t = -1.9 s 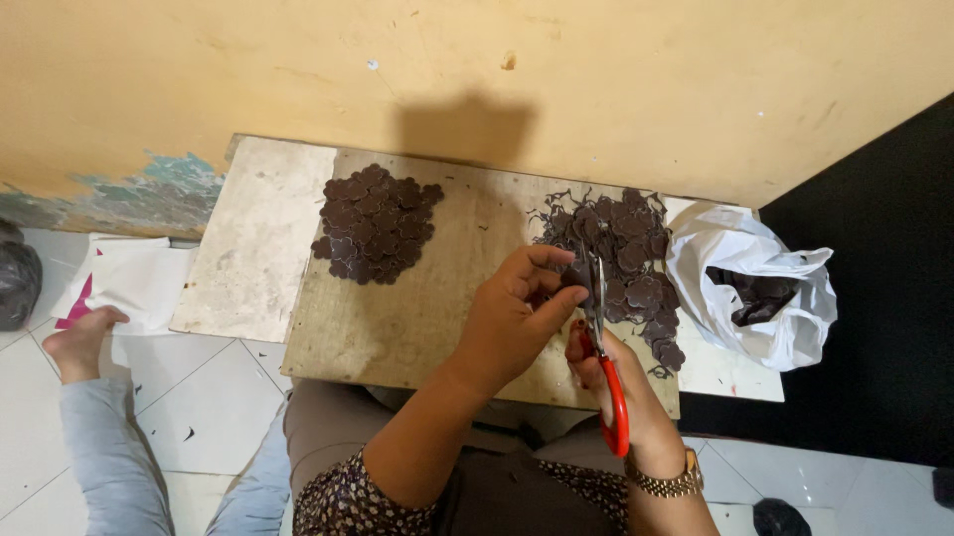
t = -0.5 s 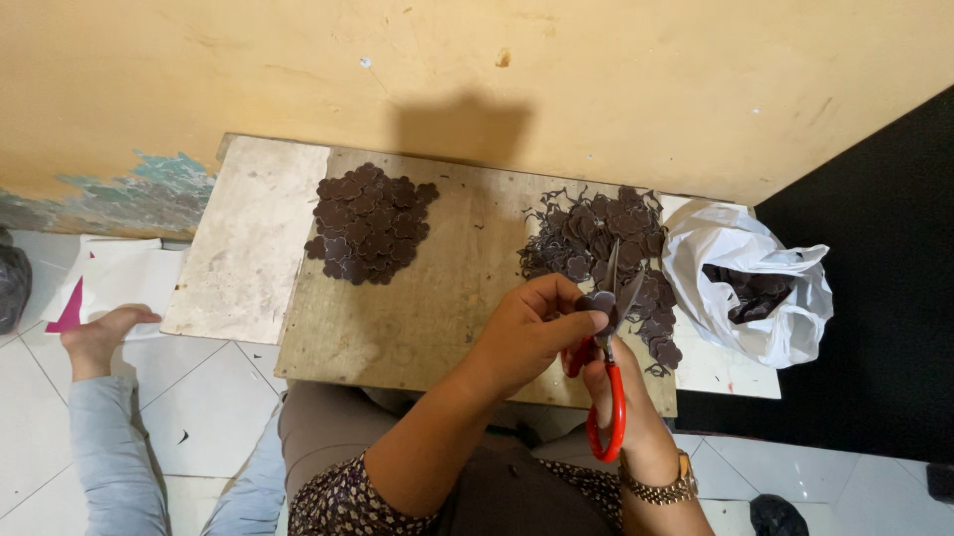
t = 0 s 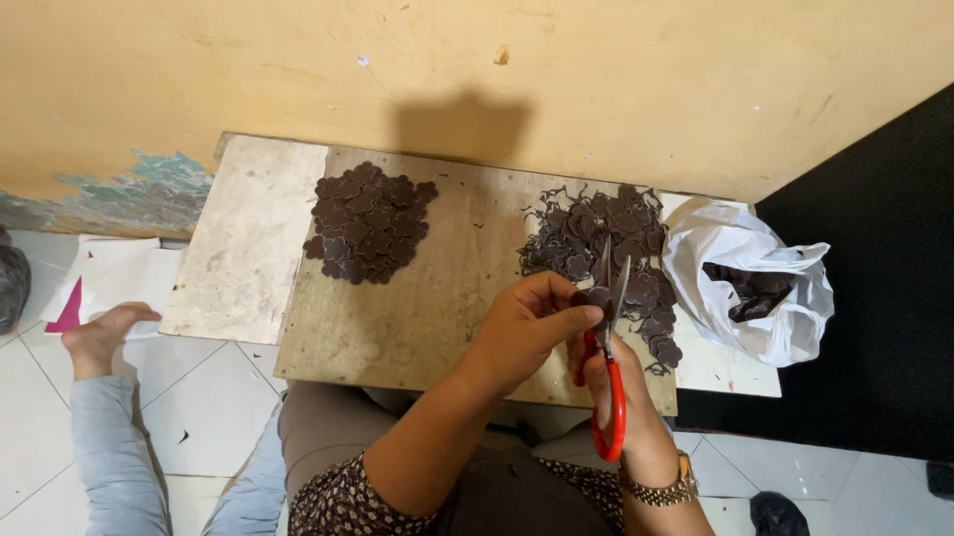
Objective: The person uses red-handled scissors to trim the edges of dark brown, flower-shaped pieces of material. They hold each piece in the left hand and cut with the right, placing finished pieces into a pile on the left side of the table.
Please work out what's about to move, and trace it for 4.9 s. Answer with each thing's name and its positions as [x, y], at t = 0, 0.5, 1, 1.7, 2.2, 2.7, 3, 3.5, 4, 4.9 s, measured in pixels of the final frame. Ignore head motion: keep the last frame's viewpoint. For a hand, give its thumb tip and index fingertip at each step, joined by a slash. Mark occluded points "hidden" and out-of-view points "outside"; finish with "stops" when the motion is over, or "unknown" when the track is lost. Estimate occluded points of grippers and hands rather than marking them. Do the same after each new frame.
red-handled scissors: [607, 348] [607, 349] [604, 342] [600, 342] [597, 337] stops
dark brown flower-shaped piece: [593, 299] [590, 297] [580, 291] [564, 282] [567, 274] [566, 265] [569, 273] [568, 273] [558, 269] [565, 274]
left hand: [590, 315]/[580, 315] [583, 312]/[589, 304] [578, 298]/[582, 295] [569, 292]/[570, 283] [568, 289]/[562, 265] [564, 279]/[556, 252] [567, 288]/[557, 259] [567, 287]/[555, 260] [559, 280]/[545, 251] [569, 289]/[551, 247]
right hand: [601, 363]/[573, 362] [603, 360]/[577, 366] [596, 355]/[578, 365] [591, 355]/[575, 368] [587, 347]/[577, 369] [583, 342]/[573, 367] [585, 343]/[564, 365] [583, 343]/[569, 365] [576, 343]/[570, 367] [581, 349]/[569, 365]

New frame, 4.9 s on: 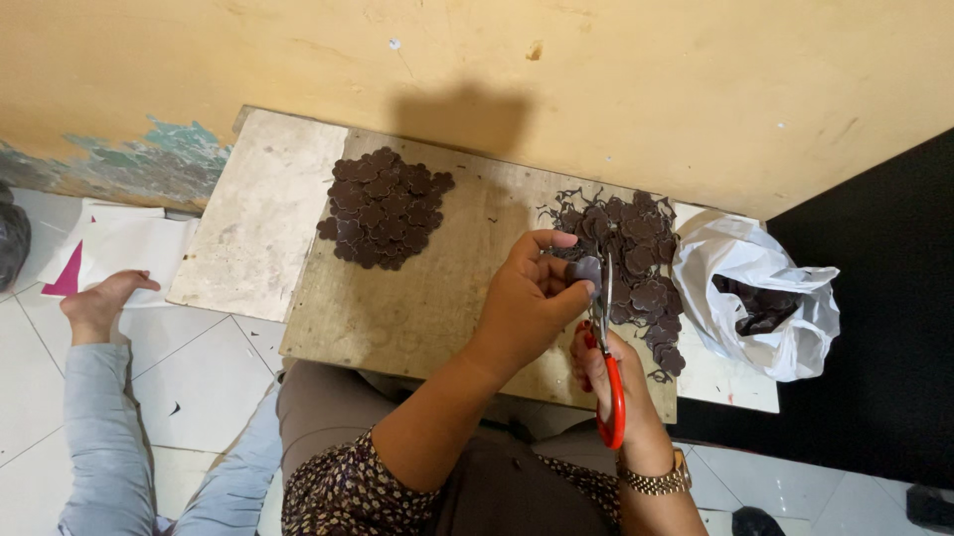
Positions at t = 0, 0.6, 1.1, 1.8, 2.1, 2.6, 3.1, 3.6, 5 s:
dark brown flower-shaped piece: [584, 274] [583, 275] [588, 280] [593, 286] [599, 288] [604, 293] [616, 302] [604, 294] [611, 297]
left hand: [587, 289]/[572, 245] [586, 291]/[572, 242] [588, 296]/[574, 249] [594, 299]/[584, 258] [599, 296]/[591, 278] [601, 303]/[587, 291] [611, 312]/[599, 309] [603, 307]/[601, 299] [607, 313]/[601, 316]
right hand: [595, 350]/[579, 365] [590, 356]/[582, 365] [598, 363]/[581, 363] [598, 365]/[579, 361] [610, 364]/[572, 347] [614, 366]/[570, 359] [623, 372]/[576, 353] [614, 374]/[580, 365] [615, 361]/[583, 357]

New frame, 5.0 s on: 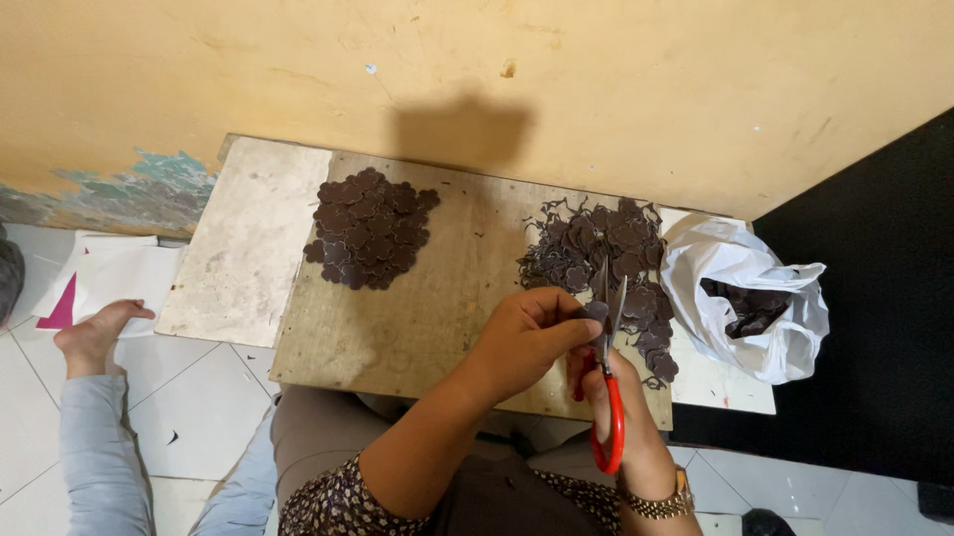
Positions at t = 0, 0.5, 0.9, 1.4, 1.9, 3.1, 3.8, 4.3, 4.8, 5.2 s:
red-handled scissors: [605, 365] [604, 363] [602, 361] [602, 359] [608, 353] [596, 357] [605, 335] [621, 347] [606, 334] [605, 335]
dark brown flower-shaped piece: [593, 313] [589, 306] [582, 305] [579, 303] [573, 291] [578, 298] [437, 273] [364, 260] [369, 258] [372, 256]
left hand: [590, 328]/[585, 332] [586, 323]/[584, 324] [577, 318]/[578, 314] [573, 309]/[571, 303] [569, 304]/[571, 298] [560, 304]/[576, 288] [382, 252]/[311, 225] [409, 262]/[330, 230] [437, 279]/[384, 235] [528, 385]/[490, 304]
right hand: [599, 377]/[571, 372] [598, 368]/[565, 366] [592, 368]/[557, 354] [591, 362]/[577, 384] [603, 356]/[581, 383] [592, 361]/[562, 374] [580, 329]/[583, 338] [600, 323]/[613, 330] [592, 325]/[603, 316] [585, 324]/[602, 317]

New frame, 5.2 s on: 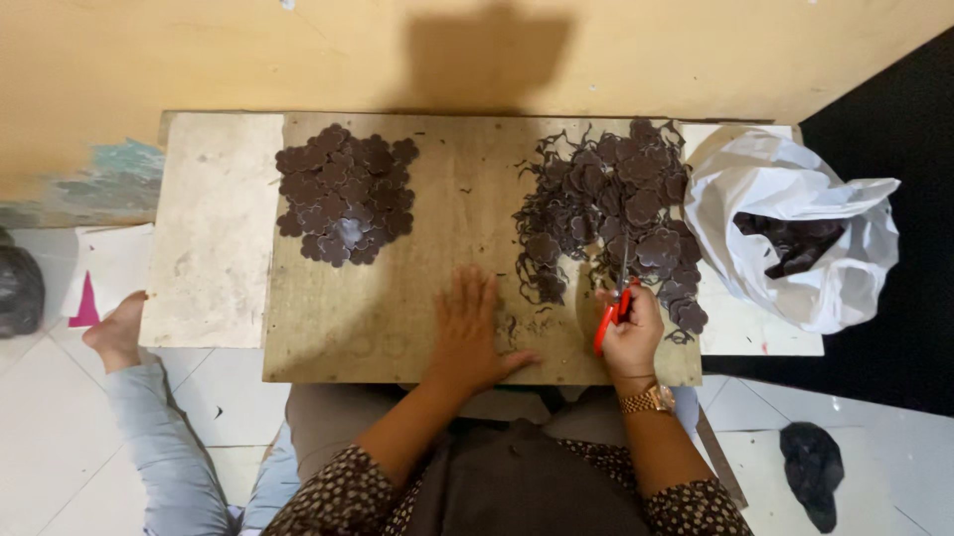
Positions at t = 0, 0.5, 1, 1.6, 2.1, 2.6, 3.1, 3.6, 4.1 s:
red-handled scissors: [620, 298] [644, 297] [628, 301] [600, 294] [619, 300] [610, 294] [615, 306] [656, 275] [837, 288]
dark brown flower-shaped piece: [543, 247] [556, 252] [571, 256] [569, 265] [573, 263] [571, 269] [613, 251] [590, 265] [650, 245]
left hand: [537, 359]/[486, 274] [608, 280]/[578, 199] [576, 266]/[575, 248] [587, 274]/[582, 248] [583, 270]/[583, 229] [579, 263]/[584, 253] [607, 280]/[598, 240] [553, 312]/[569, 309] [538, 253]/[519, 248]
right hand: [597, 287]/[615, 278] [616, 272]/[634, 276] [605, 286]/[627, 276] [590, 296]/[610, 285] [597, 282]/[625, 279] [595, 288]/[620, 278] [599, 289]/[621, 278] [614, 270]/[620, 263] [690, 280]/[756, 277]

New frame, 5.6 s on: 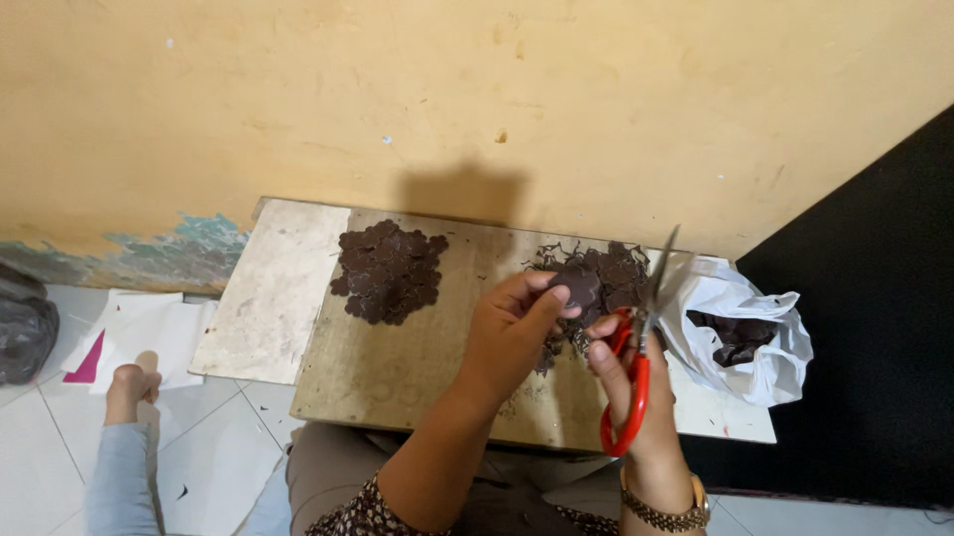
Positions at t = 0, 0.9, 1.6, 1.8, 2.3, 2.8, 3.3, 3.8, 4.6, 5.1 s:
red-handled scissors: [641, 339] [584, 363] [585, 361] [584, 360] [587, 356] [585, 356] [585, 357] [586, 360] stops
dark brown flower-shaped piece: [575, 289] [567, 291] [562, 288] [562, 287] [570, 290] [562, 287] [556, 287] [555, 287] [561, 293] [553, 290]
left hand: [560, 292]/[570, 283] [562, 304]/[551, 306] [563, 303]/[552, 307] [566, 304]/[553, 308] [577, 300]/[561, 312] [566, 303]/[554, 312] [563, 301]/[552, 303] [559, 301]/[548, 303] [564, 306]/[554, 312] [555, 304]/[550, 303]
right hand: [594, 345]/[599, 331] [559, 371]/[548, 342] [572, 368]/[546, 348] [571, 365]/[545, 354] [580, 361]/[546, 367] [581, 362]/[550, 369] [577, 358]/[556, 373] [573, 361]/[559, 375] [579, 361]/[561, 379] [565, 363]/[557, 378]

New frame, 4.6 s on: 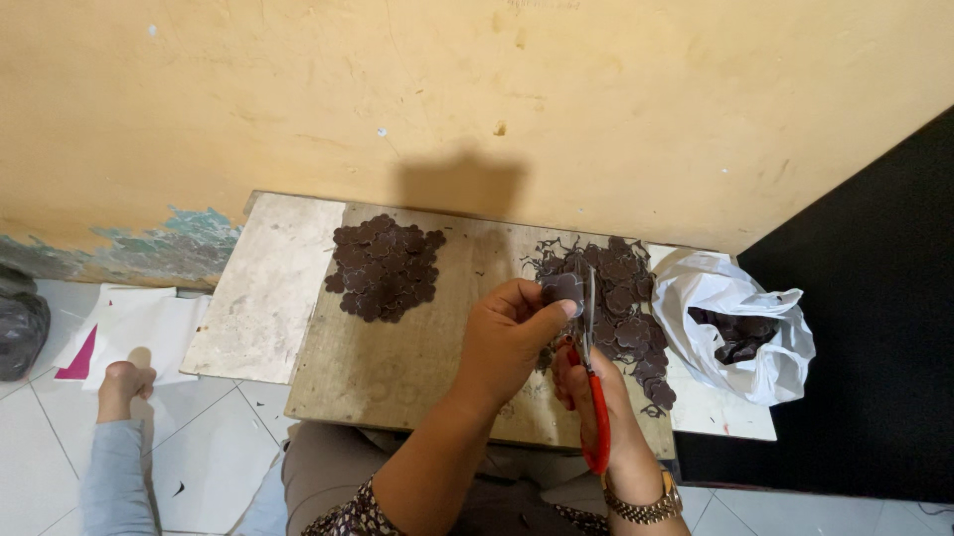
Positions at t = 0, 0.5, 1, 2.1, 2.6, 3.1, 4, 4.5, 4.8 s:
dark brown flower-shaped piece: [562, 293] [554, 290] [554, 292] [572, 303] [572, 302] [574, 302] [585, 314] [572, 308] [569, 307]
left hand: [566, 307]/[555, 312] [556, 304]/[550, 303] [555, 303]/[550, 303] [571, 317]/[564, 322] [571, 310]/[567, 312] [573, 309]/[568, 307] [590, 331]/[576, 339] [569, 318]/[569, 314] [565, 318]/[567, 312]
right hand: [581, 364]/[561, 381] [566, 364]/[557, 379] [565, 365]/[551, 377] [579, 379]/[550, 366] [589, 380]/[550, 372] [591, 377]/[555, 373] [594, 366]/[556, 355] [588, 364]/[557, 367] [585, 362]/[558, 370]

